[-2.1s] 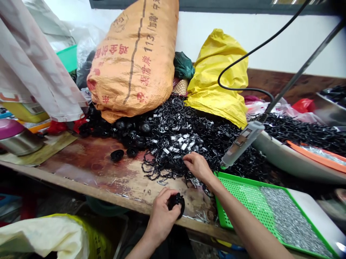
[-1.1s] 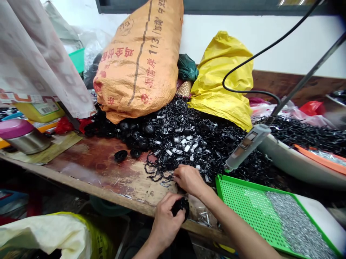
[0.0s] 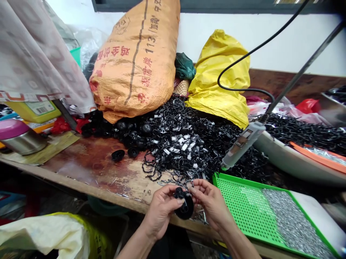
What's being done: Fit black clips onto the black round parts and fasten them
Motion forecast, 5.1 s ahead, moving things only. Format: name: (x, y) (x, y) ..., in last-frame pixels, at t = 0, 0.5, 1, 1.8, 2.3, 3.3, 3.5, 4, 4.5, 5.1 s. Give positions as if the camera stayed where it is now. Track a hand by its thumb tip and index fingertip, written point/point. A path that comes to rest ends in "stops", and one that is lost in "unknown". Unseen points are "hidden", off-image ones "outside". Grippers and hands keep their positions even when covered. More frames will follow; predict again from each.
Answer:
black round plastic body: (184, 205) (188, 210) (189, 220) (188, 214) (183, 191) (183, 197) (182, 197) (187, 207) (187, 213) (169, 201)
black curved plastic clip: hidden hidden hidden hidden hidden (193, 194) (200, 190) (190, 197) (192, 201) (170, 190)
left hand: (184, 200)/(182, 191) (189, 205)/(188, 197) (191, 218)/(190, 205) (189, 207)/(186, 198) (186, 186)/(183, 178) (184, 192)/(180, 187) (184, 192)/(179, 187) (189, 201)/(185, 192) (188, 209)/(188, 199) (171, 194)/(171, 187)
right hand: (191, 187)/(192, 184) (193, 193)/(195, 196) (195, 206)/(194, 208) (215, 175)/(212, 175) (209, 165)/(208, 169) (203, 205)/(193, 201) (207, 197)/(199, 195) (203, 211)/(191, 205) (196, 219)/(186, 215) (179, 177)/(173, 174)

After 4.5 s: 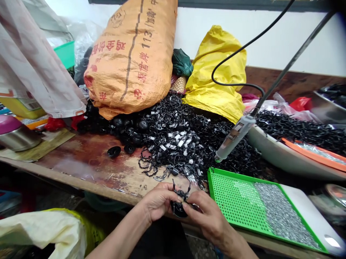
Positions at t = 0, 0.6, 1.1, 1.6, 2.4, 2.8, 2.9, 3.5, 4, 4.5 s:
black round plastic body: (180, 206) (163, 195) (172, 192) (181, 196) (181, 193) (181, 196) (178, 202) (187, 188) (182, 183) (208, 221)
gray electric screwdriver: (235, 138) (235, 138) (235, 138) (235, 138) (235, 138) (235, 138) (235, 138) (235, 138) (235, 138) (268, 150)
black curved plastic clip: (185, 194) (165, 185) (175, 185) (184, 191) hidden hidden hidden (195, 189) (191, 189) (217, 206)
small black plastic cover: hidden hidden (174, 190) (182, 194) (182, 192) (181, 192) (178, 198) (180, 187) (182, 179) (206, 208)
left hand: (182, 202)/(181, 192) (166, 188)/(165, 182) (176, 189)/(177, 180) (182, 201)/(187, 184) (184, 199)/(187, 184) (182, 206)/(188, 194) (181, 213)/(186, 202) (186, 193)/(193, 182) (189, 186)/(184, 174) (209, 221)/(208, 204)
right hand: (189, 211)/(180, 208) (174, 172)/(169, 170) (176, 199)/(174, 182) (181, 208)/(180, 185) (184, 200)/(189, 177) (185, 196)/(182, 188) (186, 202)/(182, 204) (192, 185)/(190, 191) (230, 159)/(241, 151) (234, 159)/(239, 151)

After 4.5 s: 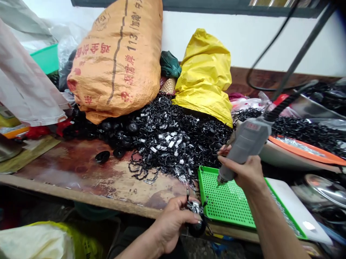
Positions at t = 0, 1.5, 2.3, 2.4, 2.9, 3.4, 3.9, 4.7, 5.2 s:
black round plastic body: (196, 221) (200, 228) (195, 222) (195, 223) (196, 222) (196, 223) (194, 221) stops
gray electric screwdriver: (244, 147) (304, 184) (322, 189) (297, 178) (294, 181) (323, 187) (294, 200) (316, 190) (292, 177)
black curved plastic clip: (204, 206) (209, 212) (201, 210) (201, 210) (202, 209) (202, 211) (200, 211) (202, 210) (202, 208)
small black plastic cover: (194, 209) (200, 216) (193, 210) stops
left hand: (196, 221)/(196, 204) (203, 229)/(203, 212) (199, 220)/(196, 206) (197, 220)/(194, 205) (198, 221)/(196, 205) (201, 220)/(197, 206) (200, 219)/(196, 208) (200, 225)/(199, 210) (200, 220)/(199, 206)
right hand: (218, 157)/(224, 149) (261, 179)/(277, 167) (259, 183)/(275, 164) (255, 177)/(272, 162) (256, 178)/(271, 164) (275, 181)/(293, 162) (251, 201)/(260, 174) (262, 189)/(269, 170) (257, 174)/(271, 164)

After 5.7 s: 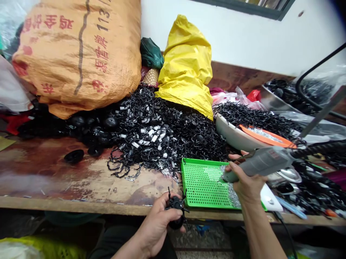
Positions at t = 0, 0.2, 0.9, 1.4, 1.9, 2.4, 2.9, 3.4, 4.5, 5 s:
black round plastic body: (175, 214) (176, 213) (176, 213) (176, 210) (170, 204) (171, 204) (168, 204) (166, 202) (168, 204) (159, 205)
gray electric screwdriver: (259, 164) (282, 165) (239, 183) (256, 180) (254, 158) (255, 160) (265, 160) (243, 180) (232, 191) (213, 169)
black curved plastic clip: (183, 201) (182, 200) (184, 201) (185, 202) (177, 191) (178, 191) (174, 189) (171, 188) (174, 191) (167, 193)
small black plastic cover: (175, 204) (175, 202) (175, 203) (176, 203) (170, 194) (171, 194) (167, 193) (164, 193) (167, 194) (159, 195)
left hand: (180, 212)/(179, 198) (181, 211)/(179, 199) (185, 213)/(185, 202) (185, 216)/(184, 202) (175, 199)/(175, 191) (175, 200)/(175, 192) (173, 198)/(172, 192) (172, 195)/(171, 189) (175, 200)/(175, 192) (164, 204)/(165, 193)
right hand: (231, 163)/(243, 152) (242, 166)/(256, 151) (209, 188)/(217, 165) (229, 189)/(233, 165) (229, 159)/(241, 149) (230, 160)/(242, 151) (234, 161)/(248, 148) (213, 187)/(221, 161) (197, 194)/(207, 171) (200, 191)/(197, 168)

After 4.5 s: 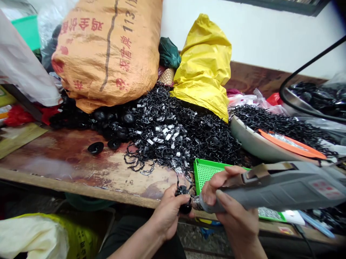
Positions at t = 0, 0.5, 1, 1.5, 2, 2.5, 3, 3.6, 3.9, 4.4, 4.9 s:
black round plastic body: (184, 200) (175, 200) hidden hidden hidden hidden hidden hidden hidden hidden hidden
gray electric screwdriver: (276, 189) (254, 168) (236, 136) (221, 130) stops
small black plastic cover: (182, 191) (175, 191) hidden hidden hidden hidden hidden hidden hidden hidden hidden
black round plastic shell: hidden hidden hidden hidden hidden (123, 164) (120, 169) (122, 174) stops
black round plastic shell: hidden hidden hidden (113, 137) (121, 146) (123, 159) (120, 161) (125, 159) stops
small white and black mechanism: hidden hidden hidden hidden hidden hidden hidden (174, 161) (166, 179) (167, 189) (162, 193)
left hand: (191, 197)/(191, 190) (181, 200)/(181, 189) unknown
right hand: (222, 192)/(233, 171) (226, 190)/(222, 167) (222, 138)/(231, 130) (203, 170)/(214, 156) (184, 189)/(183, 179) (180, 157)/(176, 157) (181, 155)/(178, 154) (174, 161)/(176, 163) (169, 185)/(169, 187) (169, 190)/(168, 185) (167, 196)/(166, 194)

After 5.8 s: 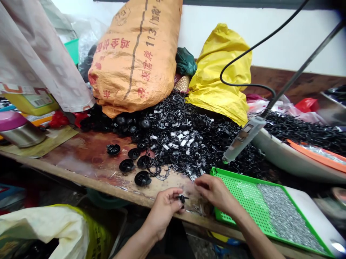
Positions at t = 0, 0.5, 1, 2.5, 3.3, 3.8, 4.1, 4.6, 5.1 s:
black round plastic shell: (143, 178) (143, 178) (143, 178) (143, 178) (143, 178) (143, 178) (143, 178) (156, 186) (170, 194)
small white and black mechanism: (181, 200) (180, 194) (179, 190) (184, 194) (186, 202) (182, 201) (179, 197) (182, 195) (178, 199)
left hand: (186, 204)/(186, 193) (184, 197)/(181, 188) (182, 191)/(179, 183) (188, 201)/(187, 192) (189, 207)/(194, 199) (188, 204)/(191, 199) (184, 204)/(184, 195) (153, 179)/(161, 171) (167, 190)/(170, 186)
right hand: (196, 188)/(194, 193) (197, 174)/(197, 178) (196, 179)/(198, 188) (193, 199)/(190, 205) (190, 205)/(190, 201) (186, 202)/(185, 203) (186, 208)/(180, 196) (182, 199)/(183, 192) (180, 205)/(181, 195)

